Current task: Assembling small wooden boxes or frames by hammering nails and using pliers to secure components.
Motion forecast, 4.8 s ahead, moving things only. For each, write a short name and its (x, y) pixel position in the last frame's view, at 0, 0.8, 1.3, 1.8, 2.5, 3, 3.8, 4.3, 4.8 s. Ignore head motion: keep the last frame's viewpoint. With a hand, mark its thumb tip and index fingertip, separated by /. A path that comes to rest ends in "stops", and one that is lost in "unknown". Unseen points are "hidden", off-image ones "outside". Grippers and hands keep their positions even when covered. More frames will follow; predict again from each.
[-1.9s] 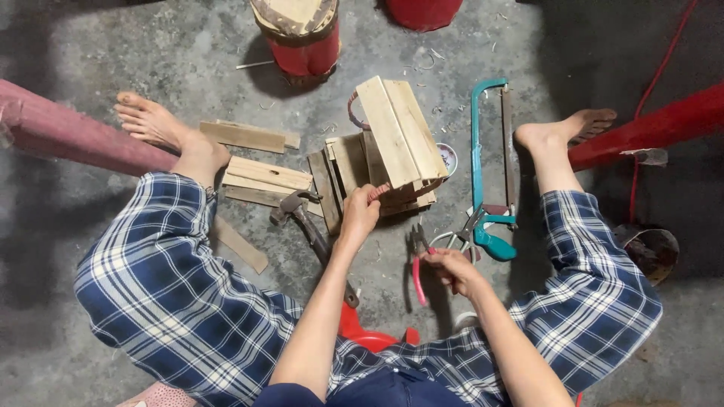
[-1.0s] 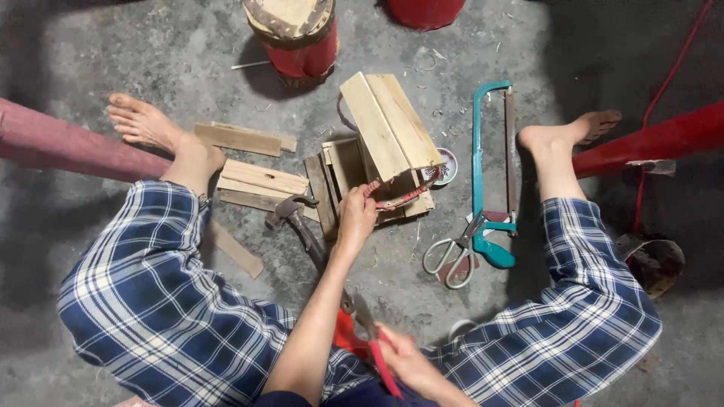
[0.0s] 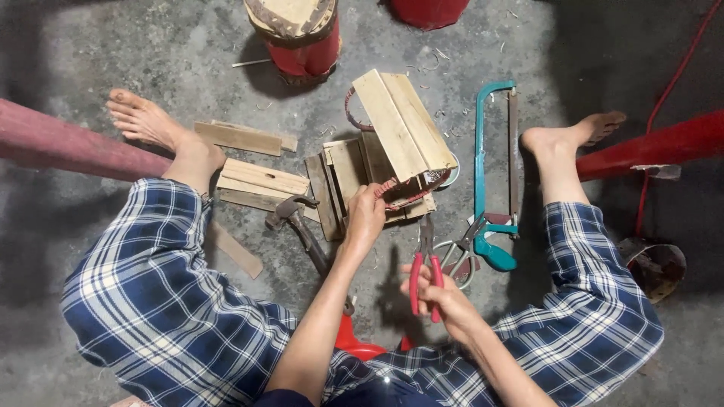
wooden box with red woven handles: (402, 133) (409, 132) (407, 139) (402, 159) (406, 162) (414, 165) (401, 159) (412, 166) (405, 156)
red-handled pliers: (425, 266) (422, 224) (414, 232) (394, 243) (395, 244) (394, 245) (408, 260) (410, 256) (417, 258)
left hand: (377, 202)/(382, 189) (387, 200)/(394, 197) (378, 205)/(382, 197) (369, 213)/(369, 208) (372, 212)/(370, 209) (380, 213)/(377, 210) (366, 215)/(366, 205) (365, 215)/(371, 213) (361, 205)/(369, 207)
right hand: (422, 297)/(402, 270) (450, 250)/(448, 208) (425, 247)/(436, 233) (395, 253)/(410, 249) (419, 251)/(422, 243) (421, 254)/(432, 243) (430, 274)/(433, 270) (415, 269)/(433, 255) (427, 218)/(429, 231)

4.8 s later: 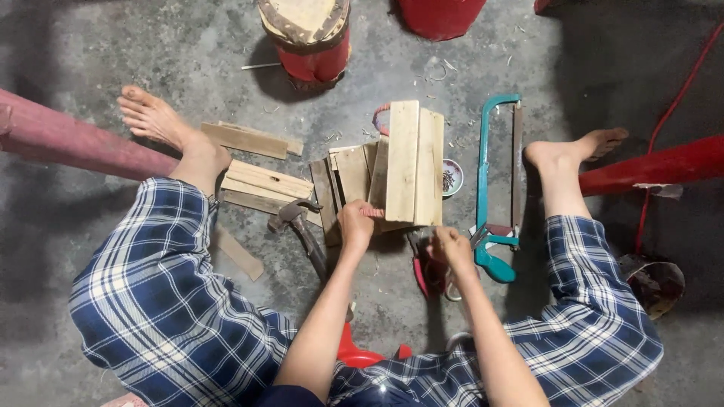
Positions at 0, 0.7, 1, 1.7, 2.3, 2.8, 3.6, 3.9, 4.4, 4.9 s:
wooden box with red woven handles: (411, 165) (399, 151) (404, 152) (386, 150) (378, 138) (398, 145) (414, 155) (408, 163) (383, 191) (397, 178)
thin wooden slat: hidden hidden hidden (426, 154) (452, 184) (475, 208) (459, 236) stops
left hand: (366, 213)/(373, 215) (371, 210)/(375, 210) (375, 217)/(378, 211) (379, 212)/(380, 206) (383, 203)/(382, 195) (384, 206)/(382, 198) (390, 219)/(390, 203) (370, 192)/(359, 181) (350, 183)/(356, 188) (359, 196)/(361, 194)
right hand: (431, 227)/(433, 241) (411, 202)/(412, 205) (403, 203)/(408, 203) (408, 195)/(414, 185) (422, 195)/(418, 196) (440, 207)/(453, 214) (443, 171)/(438, 169) (444, 180)/(439, 175) (419, 205)/(409, 205) (418, 194)/(420, 194)

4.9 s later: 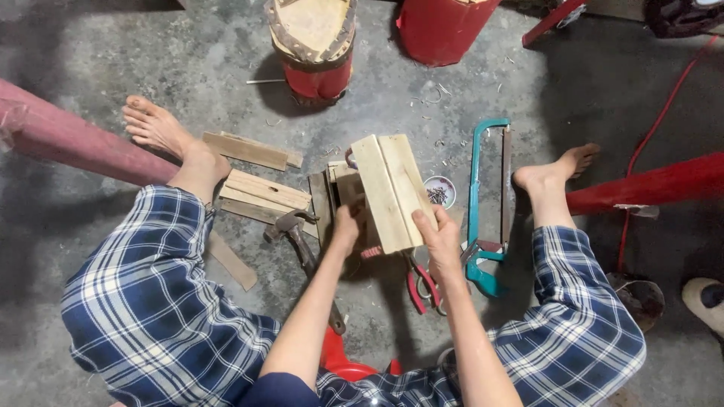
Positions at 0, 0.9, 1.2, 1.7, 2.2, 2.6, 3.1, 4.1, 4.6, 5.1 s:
wooden box with red woven handles: (393, 193) (391, 179) (392, 178) (391, 178) (388, 184) stops
left hand: (355, 210)/(357, 208) (323, 199)/(347, 191) (327, 210)/(350, 200) (356, 249)/(352, 231) (363, 234)/(359, 236) (362, 236)/(356, 239) (364, 239)/(352, 236) (369, 237)/(363, 238) stops
right hand: (414, 210)/(416, 210) (412, 198)/(405, 204) (414, 197)/(407, 203) (415, 196)/(410, 202) (408, 207)/(404, 211) (429, 225)/(424, 224) (395, 253)/(396, 246) (393, 244)/(395, 242) (396, 241)/(399, 235) (394, 238)/(400, 234)

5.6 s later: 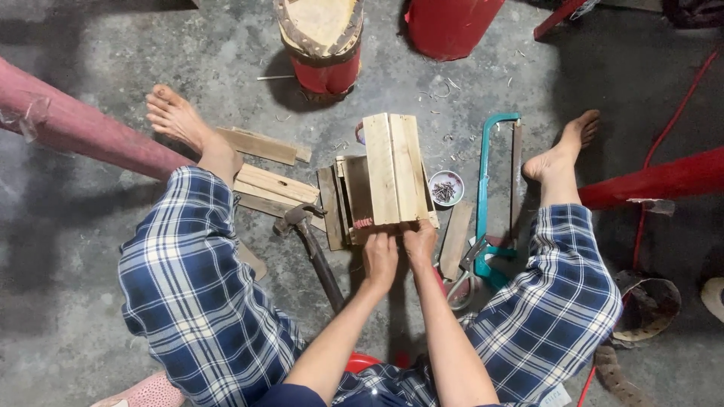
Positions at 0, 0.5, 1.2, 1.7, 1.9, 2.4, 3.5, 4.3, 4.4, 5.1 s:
left hand: (391, 240)/(391, 241) (393, 232)/(392, 231) (377, 230)/(365, 225) (383, 217)/(376, 218) (379, 214)/(377, 217) (378, 218)/(376, 221) (378, 222)/(371, 218) stops
right hand: (401, 223)/(406, 221) (403, 225)/(406, 226) (403, 223)/(406, 222) (406, 221)/(406, 217) (406, 220)/(407, 214) (408, 226)/(409, 219) (410, 230)/(409, 228) (406, 233)/(407, 227) (404, 233)/(406, 228) (438, 209)/(442, 200)

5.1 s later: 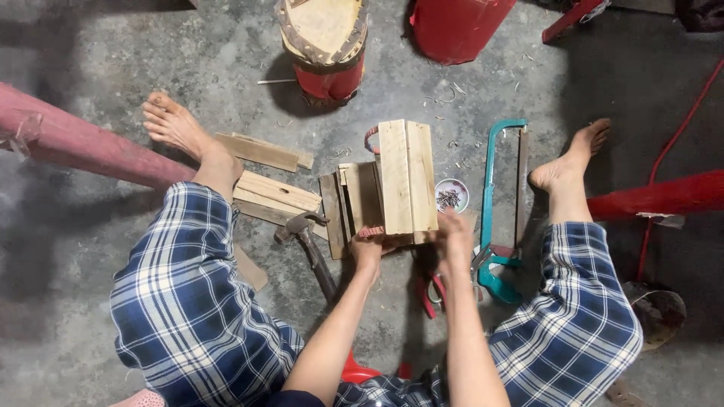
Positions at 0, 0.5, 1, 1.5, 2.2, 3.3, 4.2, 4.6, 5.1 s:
wooden box with red woven handles: (405, 177) (397, 184) (397, 186) (411, 181) (417, 179) (428, 176) (408, 176) stops
left hand: (379, 232)/(373, 229) (381, 231)/(376, 232) (385, 233)/(380, 235) (386, 237)/(379, 227) (392, 235)/(387, 236) (392, 230)/(383, 220) (388, 234)/(388, 241) (385, 233)/(384, 232) (392, 228)/(382, 227)
right hand: (441, 218)/(445, 208) (420, 190)/(428, 169) (419, 193)/(429, 172) (439, 189)/(444, 176) (401, 210)/(437, 167) (409, 205)/(453, 168) (380, 208)/(419, 166) stops

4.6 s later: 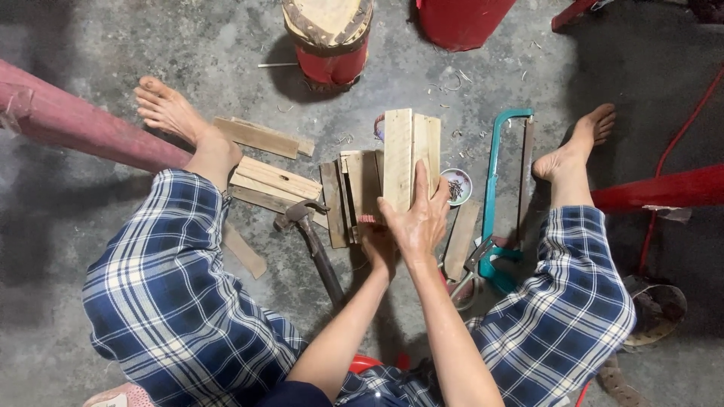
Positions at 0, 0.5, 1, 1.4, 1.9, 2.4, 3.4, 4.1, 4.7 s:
red-handled pliers: (441, 279) (441, 279) (441, 279) (441, 279) (441, 279) (413, 274) (398, 281) (396, 261) (394, 255)
right hand: (379, 201)/(419, 159) (382, 202)/(422, 157) (433, 194)/(442, 172) (404, 242)/(408, 246) (416, 248)/(420, 240) (425, 287)/(442, 272) (409, 265)/(410, 256) (424, 239)/(389, 242) (400, 267)/(417, 238)

